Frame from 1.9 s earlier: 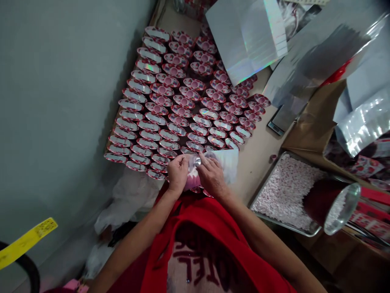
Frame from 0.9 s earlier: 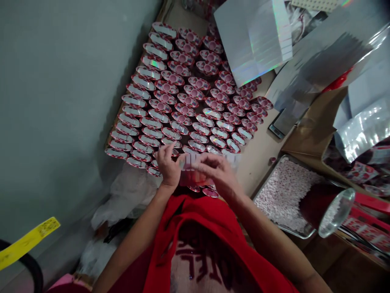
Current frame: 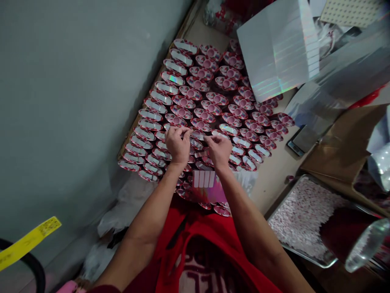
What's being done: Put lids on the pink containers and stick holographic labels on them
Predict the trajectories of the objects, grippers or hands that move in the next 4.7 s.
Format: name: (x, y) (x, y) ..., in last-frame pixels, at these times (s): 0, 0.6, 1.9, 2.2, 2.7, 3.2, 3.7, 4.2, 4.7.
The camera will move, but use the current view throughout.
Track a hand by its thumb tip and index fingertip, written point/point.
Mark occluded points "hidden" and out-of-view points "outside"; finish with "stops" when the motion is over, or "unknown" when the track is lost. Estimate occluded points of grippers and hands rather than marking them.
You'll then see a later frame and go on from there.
holographic label strip: hidden hidden hidden hidden hidden hidden (203, 173) (194, 145) (177, 122)
left hand: (190, 129)/(189, 131) (193, 127)/(189, 130) (197, 119)/(192, 121) (197, 119)/(191, 122) (211, 154)/(207, 151) (208, 177)/(209, 176) (203, 162)/(199, 160) (187, 142)/(187, 145) (170, 117)/(169, 118)
right hand: (206, 136)/(205, 140) (203, 134)/(205, 140) (210, 124)/(218, 123) (209, 125)/(218, 123) (231, 145)/(230, 145) (217, 184)/(212, 174) (216, 182)/(216, 185) (200, 145)/(201, 150) (185, 122)/(185, 127)

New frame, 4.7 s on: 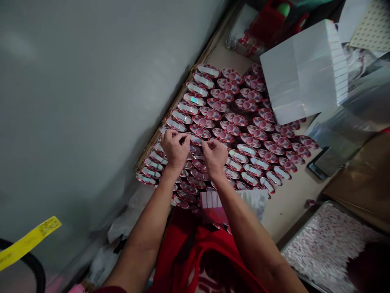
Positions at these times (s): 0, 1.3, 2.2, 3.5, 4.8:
holographic label sheet: (232, 207) (232, 207) (232, 207) (231, 209) (218, 204)
holographic label strip: hidden (205, 156) (200, 132) stops
left hand: (189, 135)/(187, 136) (190, 152)/(195, 155) (193, 127)/(190, 129) (227, 196)/(229, 196) (230, 177)/(226, 174)
right hand: (204, 141)/(203, 145) (208, 136)/(216, 145) (207, 129)/(215, 130) (236, 203)/(231, 190) (254, 196)/(249, 196)

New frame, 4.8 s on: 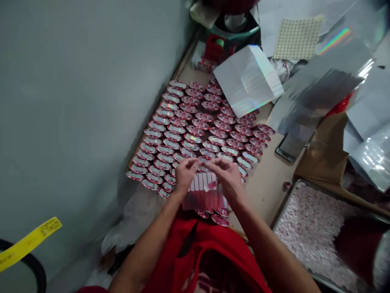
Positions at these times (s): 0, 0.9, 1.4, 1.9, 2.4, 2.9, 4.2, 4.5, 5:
holographic label strip: (202, 163) (182, 126) (183, 114) stops
left hand: (200, 160)/(199, 160) (177, 123)/(179, 128) (178, 111)/(179, 113) (177, 112)/(178, 113) (177, 113)/(173, 111) (173, 117)/(180, 126) (172, 120)/(167, 120) (175, 118)/(163, 114) (215, 179)/(216, 179)
right hand: (206, 163)/(208, 167) (187, 123)/(190, 128) (189, 114)/(190, 118) (190, 115)/(191, 119) (189, 115)/(193, 117) (189, 109)/(197, 113) (185, 120)/(190, 116) (192, 113)/(197, 113) (227, 179)/(222, 172)

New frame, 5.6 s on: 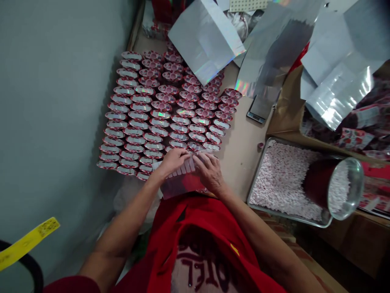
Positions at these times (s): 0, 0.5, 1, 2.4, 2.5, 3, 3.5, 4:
holographic label sheet: (186, 175) (180, 175) (178, 164) (171, 165) stops
holographic label strip: hidden hidden (183, 140) (170, 123) (168, 118) (166, 99) stops
holographic label strip: hidden hidden hidden (186, 141) (183, 134) hidden hidden hidden
left hand: (189, 156)/(191, 159) (185, 154)/(187, 158) (179, 139)/(180, 139) (167, 120)/(167, 126) (162, 115)/(163, 119) (158, 95)/(158, 97) (157, 97)/(154, 96) (155, 98)/(159, 106)
right hand: (197, 167)/(193, 156) (195, 165)/(193, 162) (187, 138)/(191, 139) (173, 122)/(179, 129) (171, 114)/(176, 122) (173, 98)/(174, 103) (171, 99)/(175, 102) (165, 88)/(174, 96)

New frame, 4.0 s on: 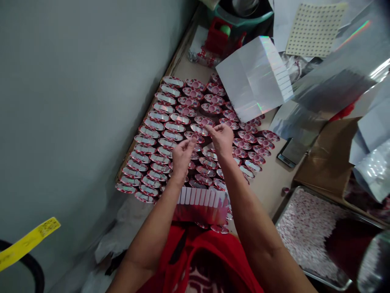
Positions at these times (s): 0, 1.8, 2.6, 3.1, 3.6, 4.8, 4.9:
holographic label sheet: (196, 206) (196, 206) (195, 214) (199, 206) stops
holographic label strip: hidden hidden hidden (226, 192) (218, 165) (258, 149) (257, 149)
left hand: (196, 138)/(196, 141) (200, 156)/(197, 155) (219, 194)/(219, 195) (223, 190)/(222, 187) (216, 157)/(215, 163) (259, 148)/(257, 148) (259, 147)/(257, 148)

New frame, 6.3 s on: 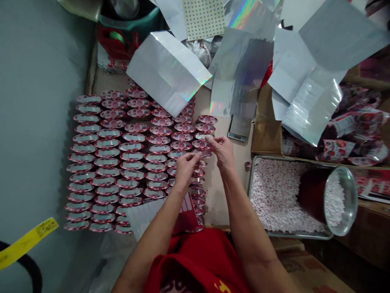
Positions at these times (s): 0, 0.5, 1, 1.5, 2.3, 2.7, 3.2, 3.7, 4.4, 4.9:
holographic label sheet: (168, 215) (168, 215) (168, 215) (166, 210) (176, 210) (183, 207) (182, 203) (182, 221) (185, 200) (188, 197)
holographic label strip: (206, 152) (203, 145) stops
left hand: (203, 152)/(201, 157) (195, 143)/(194, 144) (199, 138)/(189, 132) (132, 229)/(120, 230) (150, 246)/(143, 233) (163, 250)/(157, 228) (162, 235)/(155, 229) (153, 228)/(150, 226) (146, 189)/(149, 187) (144, 186)/(150, 187)
right hand: (207, 137)/(215, 141) (209, 143)/(216, 142) (210, 143)/(221, 140) (192, 215)/(196, 207) (196, 236)/(193, 215) (209, 237)/(204, 214) (210, 213)/(206, 206) (174, 216)/(171, 223) (198, 177)/(203, 177) (146, 194)/(143, 184)

